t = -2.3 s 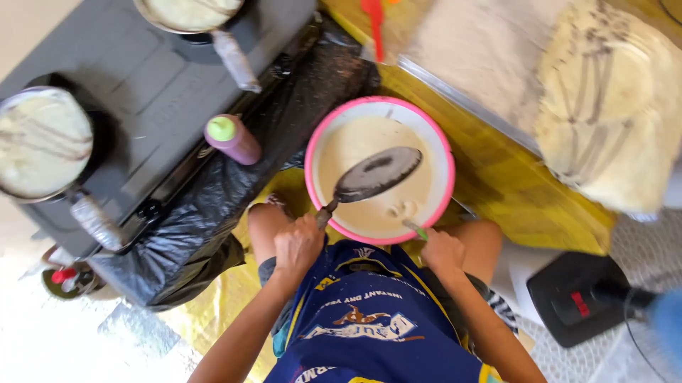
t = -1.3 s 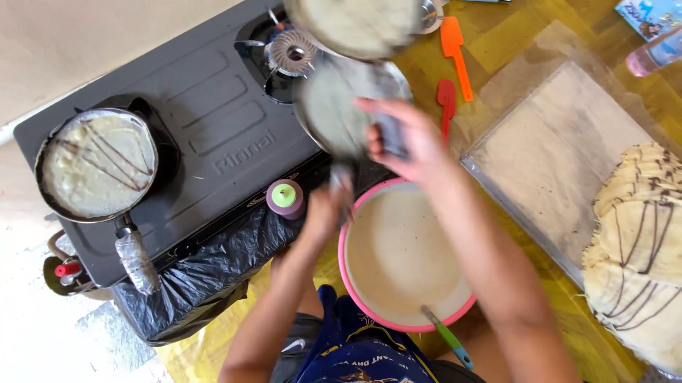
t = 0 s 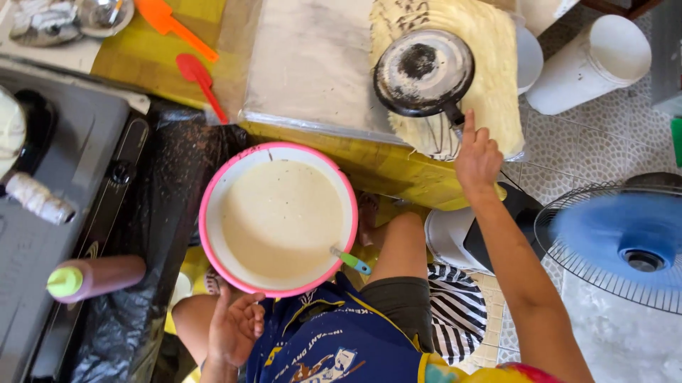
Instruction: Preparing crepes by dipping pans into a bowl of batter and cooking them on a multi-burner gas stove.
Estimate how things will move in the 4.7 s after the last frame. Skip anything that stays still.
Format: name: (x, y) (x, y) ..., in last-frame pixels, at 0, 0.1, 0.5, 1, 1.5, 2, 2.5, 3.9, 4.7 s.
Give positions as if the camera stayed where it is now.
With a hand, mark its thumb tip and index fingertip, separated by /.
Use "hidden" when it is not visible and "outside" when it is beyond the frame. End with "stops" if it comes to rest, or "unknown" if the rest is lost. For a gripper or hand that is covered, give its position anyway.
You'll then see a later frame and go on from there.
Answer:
small frying pan with wrapped handle: (424, 72) (424, 72) (427, 68) (420, 56) (373, 51) (228, 126) (201, 168) (101, 344) (241, 250)
purple squeeze bottle with green cap: (101, 276) (101, 276) (101, 276) (101, 276) (101, 276) (101, 276) (101, 276) (195, 278) (316, 241)
left hand: (221, 289)/(262, 297) (224, 288)/(261, 295) (233, 297)/(267, 303) (251, 300)/(274, 309) (287, 296)/(296, 306) (323, 229)/(317, 224) (263, 270)/(262, 264) outside (257, 329)/(262, 341)
right hand: (473, 143)/(472, 111) (475, 141)/(472, 109) (472, 147)/(476, 106) (478, 131)/(479, 91) (457, 107)/(443, 69) (311, 198)/(297, 233) (424, 119)/(420, 103) (189, 313)/(182, 255) (299, 269)/(319, 220)

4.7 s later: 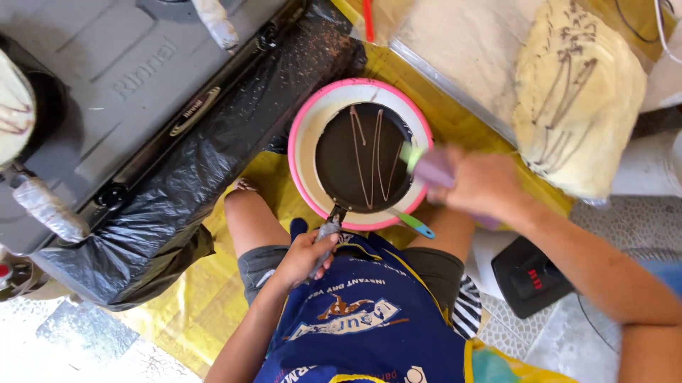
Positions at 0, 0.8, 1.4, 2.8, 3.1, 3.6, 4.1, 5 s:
small frying pan with wrapped handle: (365, 157) (206, 149) (341, 150) (339, 106) (377, 149) (394, 160) (373, 148) (401, 154)
ladle with green handle: (409, 221) (424, 197) (436, 176) (426, 165) (421, 162) (450, 156) (460, 163) (425, 159)
purple squeeze bottle with green cap: (448, 179) (313, 140) (224, 115) stops
left hand: (337, 235)/(334, 248) (250, 266)/(257, 258) (313, 219)/(291, 229) (335, 199)/(342, 212) (340, 187)/(340, 211) (353, 221)/(347, 235) (333, 218)/(325, 230) (356, 214)/(350, 230)
right hand: (424, 196)/(451, 164) (315, 169)/(317, 151) (463, 191)/(463, 190) (485, 207)/(468, 185) (458, 206)/(454, 178) (474, 201)/(480, 177) (484, 211)/(494, 188) (443, 205)/(451, 178)

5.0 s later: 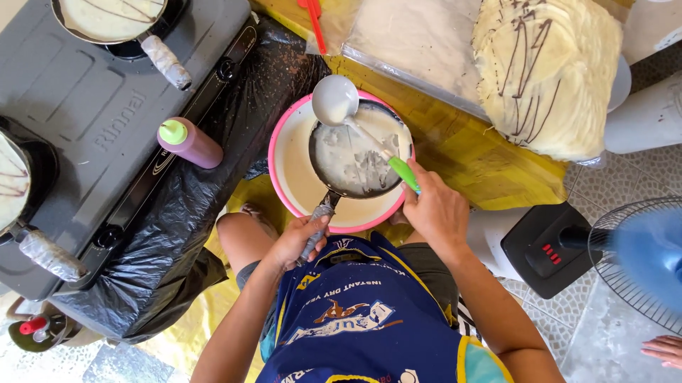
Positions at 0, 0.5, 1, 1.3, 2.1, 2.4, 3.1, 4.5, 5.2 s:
small frying pan with wrapped handle: (360, 149) (323, 149) (348, 162) (353, 154) (234, 71) (44, 135) hidden (16, 178) (16, 178)
small frying pan with wrapped handle: (9, 183) (9, 183) (9, 183) (9, 183) outside (36, 55) (552, 66) (107, 229) (296, 175)
ladle with green handle: (379, 149) (410, 171) (390, 213) (381, 215) (396, 219) stops
purple squeeze bottle with green cap: (193, 144) (193, 144) (193, 144) (193, 144) (193, 144) (193, 144) (193, 144) (193, 144) (354, 202)
left hand: (327, 214)/(327, 231) (297, 215)/(277, 228) (287, 221)/(287, 223) (295, 215)/(292, 222) (193, 196)/(208, 206) (91, 206)/(116, 214) (166, 268)/(206, 258) (250, 274)/(248, 271) (297, 260)/(293, 281)
right hand: (405, 189)/(407, 161) (432, 201)/(436, 182) (408, 229)/(398, 213) (390, 224)/(389, 213) outside (70, 163)/(91, 186) (513, 178)/(528, 166) (256, 236)/(256, 219) (323, 225)/(330, 185)

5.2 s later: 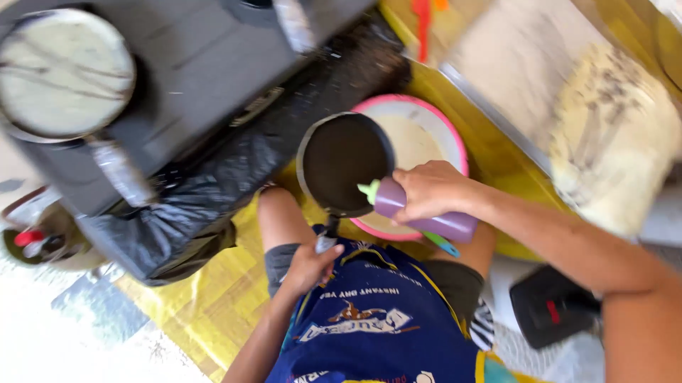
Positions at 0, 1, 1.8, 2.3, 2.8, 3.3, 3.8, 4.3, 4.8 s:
small frying pan with wrapped handle: (345, 164) (243, 129) (358, 163) (386, 155) (392, 146) (381, 135) (417, 167) (427, 164) (444, 171)
ladle with green handle: (439, 242) (439, 242) (420, 231) (485, 202) (462, 184) (470, 163) (453, 177) (481, 177) (478, 173)
purple squeeze bottle with green cap: (421, 209) (376, 123) (269, 113) stops
left hand: (340, 247)/(330, 267) (288, 245)/(283, 262) (342, 241)/(325, 264) (345, 208)/(321, 217) (360, 194)/(353, 213) (360, 212)/(366, 228) (383, 198)/(376, 219) (382, 226)/(373, 239) (391, 233)/(383, 248)
right hand: (390, 222)/(399, 185) (359, 137)/(382, 100) (435, 235)/(437, 239) (516, 229)/(515, 220) (499, 227)/(494, 201) (515, 209)/(506, 183) (482, 222)/(480, 198) (500, 228)/(507, 203) (497, 223)/(506, 198)

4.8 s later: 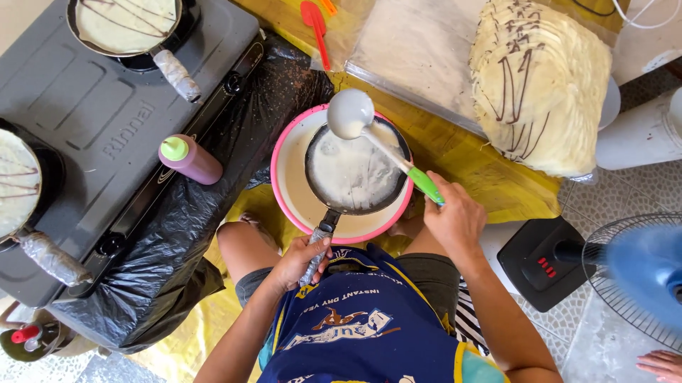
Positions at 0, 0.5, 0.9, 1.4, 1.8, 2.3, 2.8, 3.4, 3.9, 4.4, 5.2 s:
small frying pan with wrapped handle: (125, 21) (125, 21) (125, 21) (125, 21) (125, 21) outside (400, 84) (526, 87) (467, 28) (105, 203) (308, 188)
small frying pan with wrapped handle: (357, 165) (318, 161) (333, 168) (332, 162) (321, 176) (193, 35) (133, 14) (142, 24) stops
ladle with green handle: (394, 156) (409, 164) (392, 215) (384, 222) (396, 225) stops
purple squeeze bottle with green cap: (193, 160) (193, 160) (193, 160) (193, 160) (193, 160) (193, 160) (193, 160) (193, 160) (193, 160) (193, 160) (374, 220)
left hand: (330, 237)/(329, 254) (303, 228)/(291, 242) (290, 234)/(269, 242) (287, 221)/(279, 229) (314, 228)/(309, 245) (220, 94)/(232, 114) (142, 60)/(185, 64) (310, 190)/(338, 202) (357, 199)/(355, 187) (221, 288)/(208, 277) (309, 260)/(302, 277)
right hand: (428, 198)/(428, 173) (437, 204)/(440, 182) (414, 233)/(404, 220) (396, 234)/(388, 220) (243, 98)/(246, 93) (221, 5)/(205, 14) (449, 174)/(424, 169) (546, 170)/(557, 141) (453, 147)/(463, 139) (238, 188)/(256, 182) (341, 239)/(353, 197)

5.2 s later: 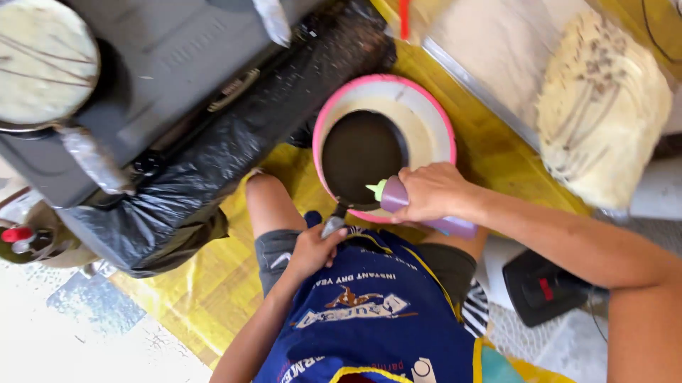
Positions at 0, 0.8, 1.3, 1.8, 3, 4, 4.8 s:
small frying pan with wrapped handle: (363, 160) (349, 125) (132, 171) (349, 133) (358, 114) (397, 148) (409, 137)
ladle with green handle: (424, 218) (424, 218) (422, 211) (419, 206) (450, 143) (439, 149) (468, 148)
purple squeeze bottle with green cap: (424, 207) (453, 136) (253, 92) stops
left hand: (344, 232)/(332, 247) (331, 223)/(325, 233) (225, 265)/(217, 269) (328, 211)/(305, 218) (339, 170)/(332, 188) (368, 184)/(357, 201) (371, 205)/(363, 217)
right hand: (389, 218)/(405, 179) (423, 133)/(452, 114) (245, 123)/(268, 74) (430, 212)/(433, 220) (491, 188)/(485, 162) (470, 194)/(470, 170) (494, 201)/(503, 176)

